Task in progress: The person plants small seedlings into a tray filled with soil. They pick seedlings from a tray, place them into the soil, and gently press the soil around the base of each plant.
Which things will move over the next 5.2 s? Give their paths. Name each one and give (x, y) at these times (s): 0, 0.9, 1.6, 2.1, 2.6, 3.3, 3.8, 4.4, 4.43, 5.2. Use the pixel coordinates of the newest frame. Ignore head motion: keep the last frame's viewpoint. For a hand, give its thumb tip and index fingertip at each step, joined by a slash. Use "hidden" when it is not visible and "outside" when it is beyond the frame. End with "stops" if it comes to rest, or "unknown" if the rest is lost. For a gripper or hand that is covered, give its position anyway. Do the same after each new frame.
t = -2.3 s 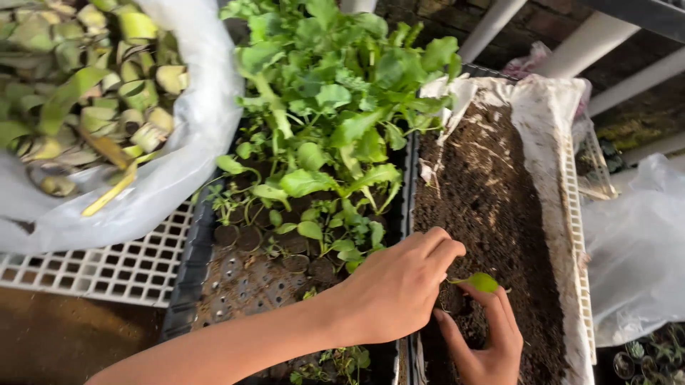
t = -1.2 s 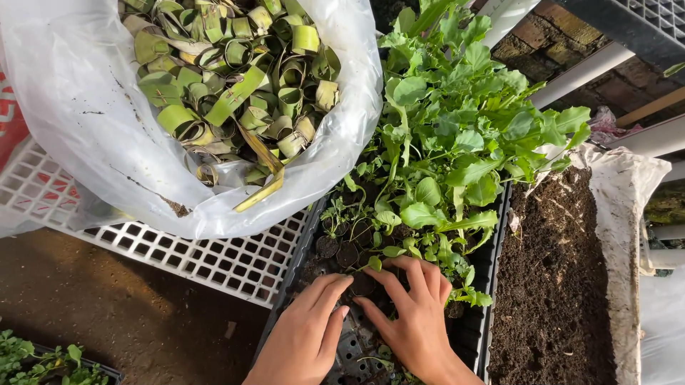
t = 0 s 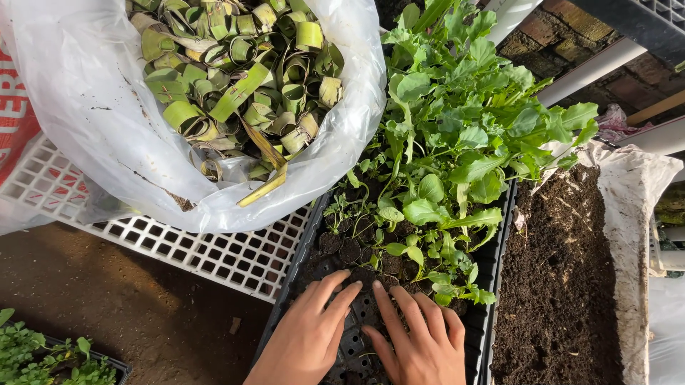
rolled green leaf pot: hidden hidden (169, 108) (146, 91) (269, 167) (545, 321) (557, 355) (547, 360) (547, 359) (542, 363)
left hand: (344, 311)/(359, 284) (339, 305)/(358, 272) (175, 122)/(148, 102) (147, 100)/(133, 77) (265, 190)/(272, 123) (534, 335)/(568, 320) (537, 348)/(546, 357) (519, 354)/(525, 362) (518, 353)/(525, 361) (415, 351)/(430, 354)
right hand: (365, 325)/(378, 282) (359, 349)/(365, 305) (204, 137)/(190, 119) (174, 108)/(169, 81) (297, 189)/(293, 150) (530, 338)/(539, 319) (553, 382)/(557, 370) (546, 378)/(545, 377) (545, 377)/(544, 377) outside/(457, 374)

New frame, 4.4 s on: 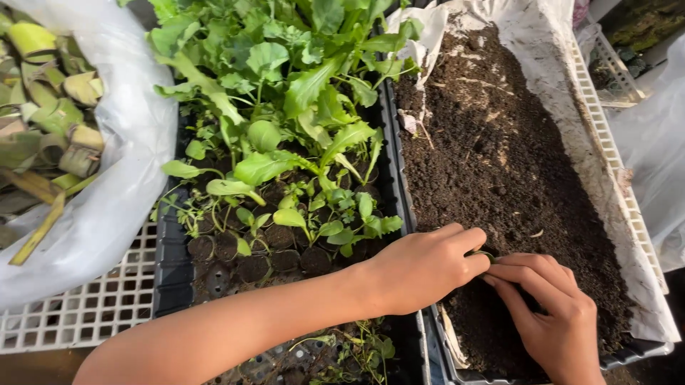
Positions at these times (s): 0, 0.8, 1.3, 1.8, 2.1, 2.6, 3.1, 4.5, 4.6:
small pale-leaved seedling: hidden hidden hidden hidden (343, 331) (318, 318) (340, 363) (332, 364) (347, 364)
left hand: (457, 265)/(467, 270) (333, 317)/(350, 312) (318, 321)/(335, 316) (341, 327)/(340, 324) (322, 325)/(327, 324) (302, 308)/(312, 302) (320, 354)/(323, 353) (312, 339)/(309, 342) (315, 339)/(312, 341)
right hand: (491, 278)/(490, 278) (380, 342)/(380, 322) (363, 331)/(365, 325) (361, 334)/(360, 322) (356, 340)/(345, 308) (360, 366)/(352, 352) (369, 363)/(367, 357) (360, 363)/(353, 352) (371, 359)/(362, 351)

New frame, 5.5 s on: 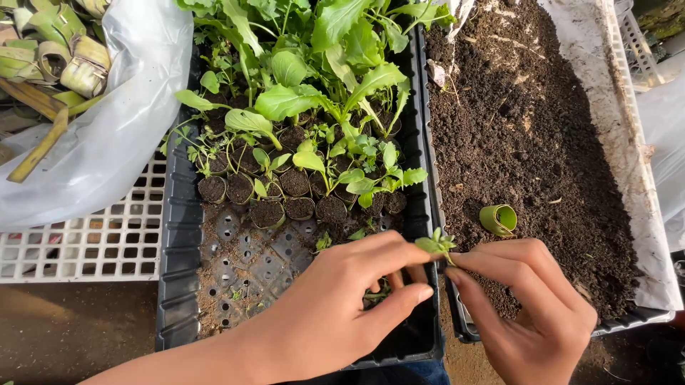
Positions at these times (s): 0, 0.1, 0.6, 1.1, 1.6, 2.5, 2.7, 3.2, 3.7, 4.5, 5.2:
small pale-leaved seedling: (439, 246) (448, 239) (464, 233) (503, 217) (601, 196) (546, 192) (539, 179) (539, 194) (533, 196) (514, 197) (513, 198)
left hand: (429, 288)/(443, 266) (439, 276)/(450, 258) (459, 253)/(459, 244) (503, 234)/(499, 226) (601, 211)/(595, 212) (563, 204)/(552, 207) (546, 198)/(531, 199) (543, 209)/(533, 211) (534, 208)/(526, 210) (506, 206)/(510, 203) (509, 209)/(509, 208)
right hand: (451, 265)/(457, 260) (455, 262)/(459, 259) (453, 256)/(459, 253) (503, 252)/(507, 242) (528, 259)/(545, 224) (520, 239)/(519, 235) (495, 268)/(487, 260) (488, 298)/(484, 281) (524, 273)/(534, 238) (542, 225)/(540, 197) (499, 255)/(525, 201)

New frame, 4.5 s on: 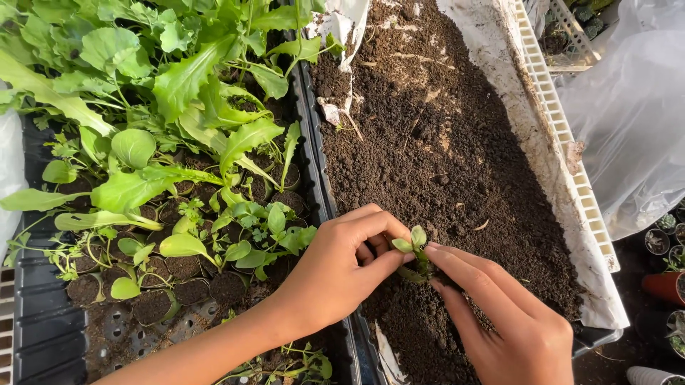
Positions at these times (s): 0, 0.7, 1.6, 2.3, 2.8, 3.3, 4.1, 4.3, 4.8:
right hand: (435, 281)/(426, 252) (415, 306)/(432, 241) (442, 295)/(430, 272) (430, 297)/(423, 263) (411, 307)/(414, 266) (441, 271)/(433, 241) (435, 298)/(427, 273) (440, 289)/(433, 272) (434, 285)/(420, 267)

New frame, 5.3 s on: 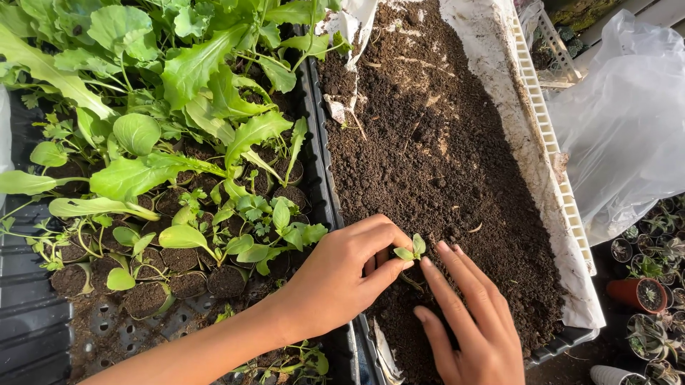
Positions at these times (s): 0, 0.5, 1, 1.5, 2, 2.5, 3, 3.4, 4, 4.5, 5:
right hand: (418, 310)/(424, 263) (415, 311)/(410, 270) (419, 305)/(434, 254) (436, 288)/(427, 271) (441, 292)/(452, 248) (412, 312)/(415, 266) (412, 318)/(408, 270) (410, 320)/(409, 269) (407, 311)/(424, 258) (439, 294)/(429, 273) (434, 262)/(409, 219)

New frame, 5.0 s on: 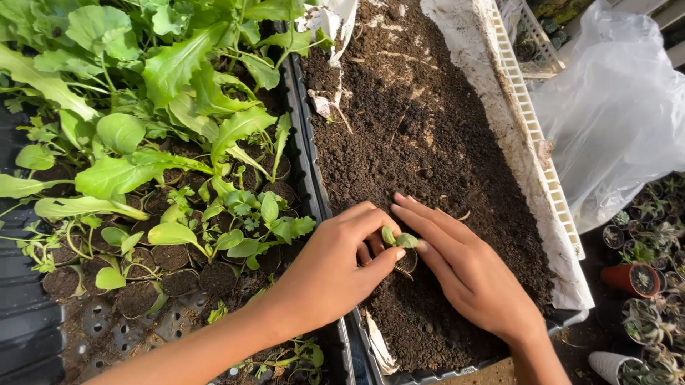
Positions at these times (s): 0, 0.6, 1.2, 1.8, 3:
right hand: (418, 247)/(392, 207) (429, 262)/(415, 249) (420, 273)/(419, 240) (405, 304)/(411, 254) (399, 297)/(404, 255)

